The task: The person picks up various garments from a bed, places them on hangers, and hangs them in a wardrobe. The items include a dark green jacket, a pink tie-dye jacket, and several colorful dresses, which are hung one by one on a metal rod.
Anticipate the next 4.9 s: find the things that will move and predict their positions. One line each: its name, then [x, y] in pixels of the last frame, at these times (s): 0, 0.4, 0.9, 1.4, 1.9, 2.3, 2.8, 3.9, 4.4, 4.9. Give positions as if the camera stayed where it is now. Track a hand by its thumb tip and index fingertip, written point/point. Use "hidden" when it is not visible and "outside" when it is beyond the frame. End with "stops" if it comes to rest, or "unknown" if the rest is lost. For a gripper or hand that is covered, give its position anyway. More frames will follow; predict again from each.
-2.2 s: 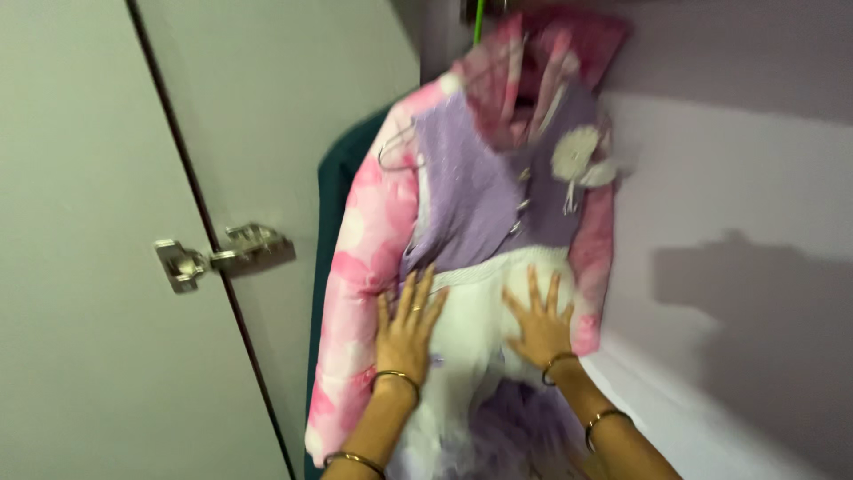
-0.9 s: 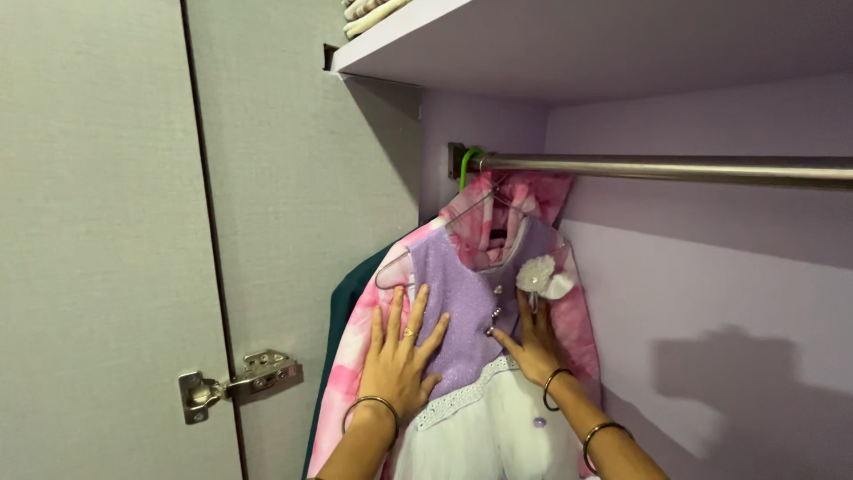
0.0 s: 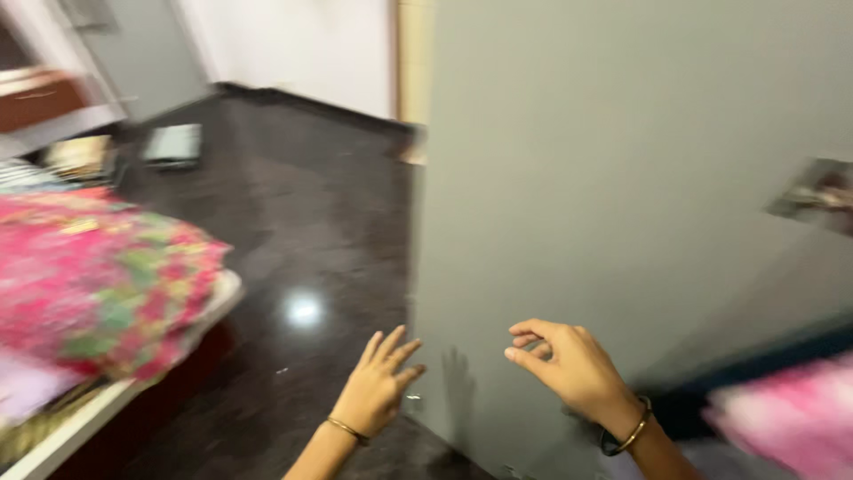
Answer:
pink and green floral dress on hanger: [87, 273] [87, 273] [87, 273] [87, 273] [65, 293] [122, 291] [103, 286] [203, 288] [330, 426] outside
left hand: [391, 391]/[422, 367] outside outside outside outside outside outside outside outside unknown
right hand: [509, 354]/[512, 333] [98, 371]/[110, 347] outside/[13, 281] outside outside outside outside outside outside unknown

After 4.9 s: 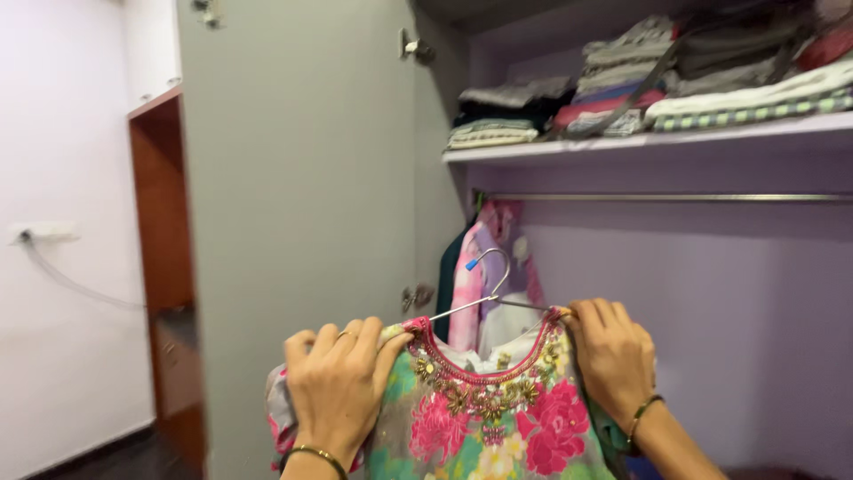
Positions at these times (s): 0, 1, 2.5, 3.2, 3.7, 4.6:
pink and green floral dress on hanger: [486, 440] [508, 300] [487, 343] [513, 344] [509, 368] [492, 373]
left hand: [402, 339]/[373, 347] [504, 222]/[496, 219] [491, 332]/[464, 310] [527, 408]/[524, 396] [517, 392]/[515, 383] [530, 446]/[514, 414]
right hand: [569, 324]/[575, 318] [548, 244]/[544, 242] [535, 368]/[536, 358] [540, 430]/[534, 429] [561, 380]/[564, 373] [543, 442]/[540, 406]

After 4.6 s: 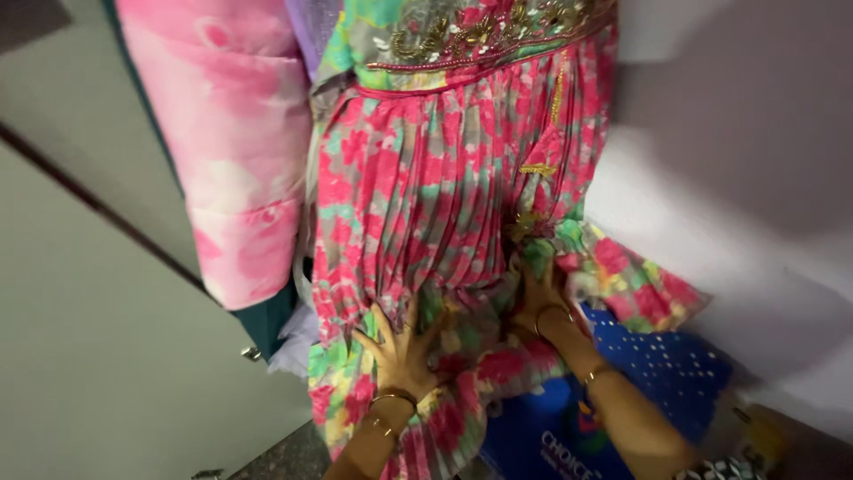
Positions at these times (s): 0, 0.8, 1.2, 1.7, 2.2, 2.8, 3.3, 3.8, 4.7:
pink and green floral dress on hanger: [453, 180] [430, 179] [429, 184] [443, 176] [486, 111] [479, 99] [494, 301] hidden hidden
left hand: [457, 382]/[445, 312] [440, 354]/[419, 312] [464, 365]/[422, 319] [434, 369]/[408, 323] [452, 166]/outside [405, 297]/[383, 209] outside unknown
right hand: [508, 322]/[521, 258] [512, 301]/[518, 258] [497, 300]/[512, 242] [508, 300]/[520, 255] [549, 17]/outside [415, 161]/[463, 48] outside/[246, 445] unknown

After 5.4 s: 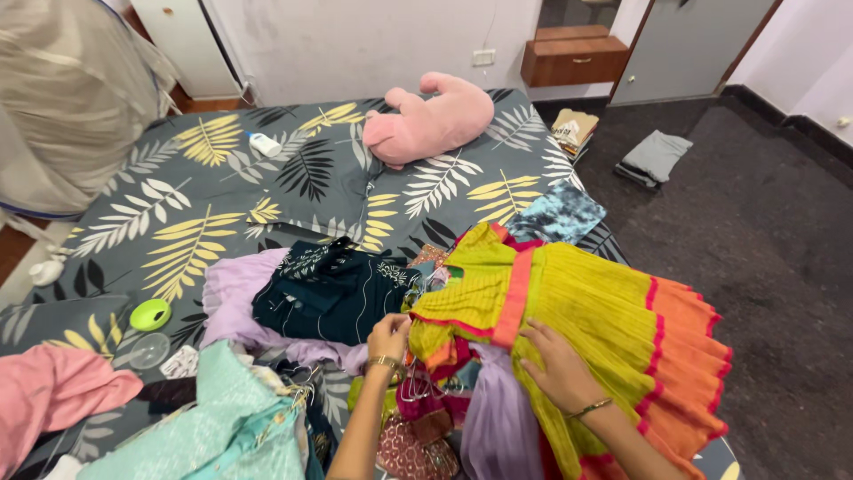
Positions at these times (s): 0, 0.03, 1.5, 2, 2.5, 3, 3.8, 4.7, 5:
yellow-green dress with orange border on hanger: [566, 320] [565, 318] [678, 418] outside hidden hidden hidden hidden hidden
left hand: [407, 322]/[404, 320] [410, 317]/[407, 315] outside unknown
right hand: [525, 364]/[523, 335] [524, 361]/[524, 330] outside unknown

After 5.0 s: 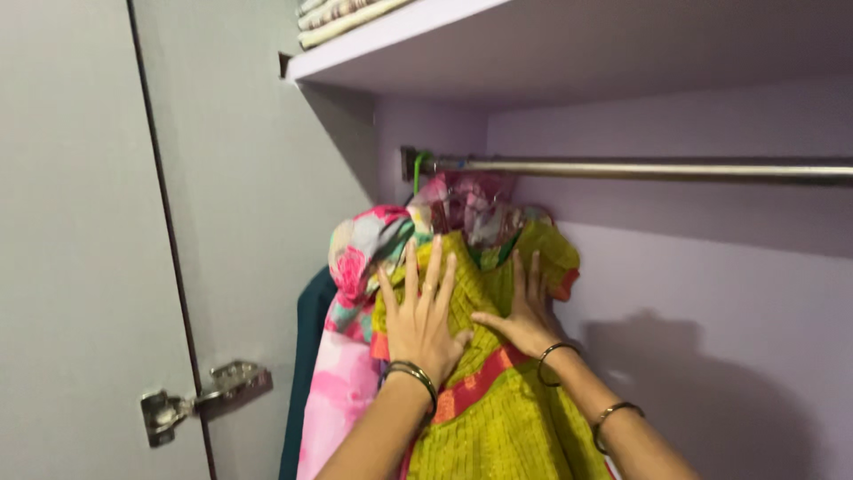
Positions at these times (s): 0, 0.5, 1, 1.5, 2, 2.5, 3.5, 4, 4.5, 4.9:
yellow-green dress with orange border on hanger: [486, 380] [478, 383] [497, 364] [490, 401] outside stops
left hand: [470, 336]/[451, 249] [440, 328]/[453, 273] outside/[491, 471] outside outside unknown
right hand: [474, 320]/[521, 252] [462, 334]/[500, 282] outside/[555, 450] outside outside unknown

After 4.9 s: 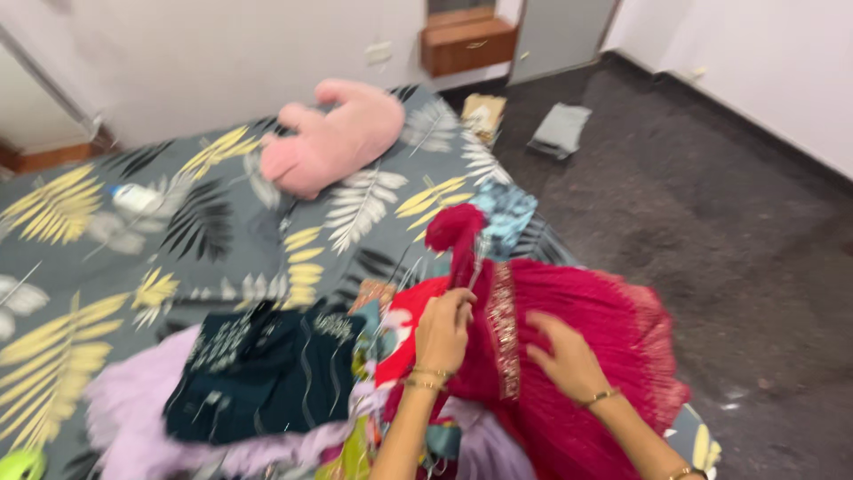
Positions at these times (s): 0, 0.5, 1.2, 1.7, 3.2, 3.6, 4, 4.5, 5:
magenta dress with gold trim on hanger: [540, 340] [652, 418] hidden hidden hidden hidden hidden hidden hidden
left hand: [466, 305]/[470, 300] outside unknown
right hand: [527, 352]/[528, 312] outside unknown

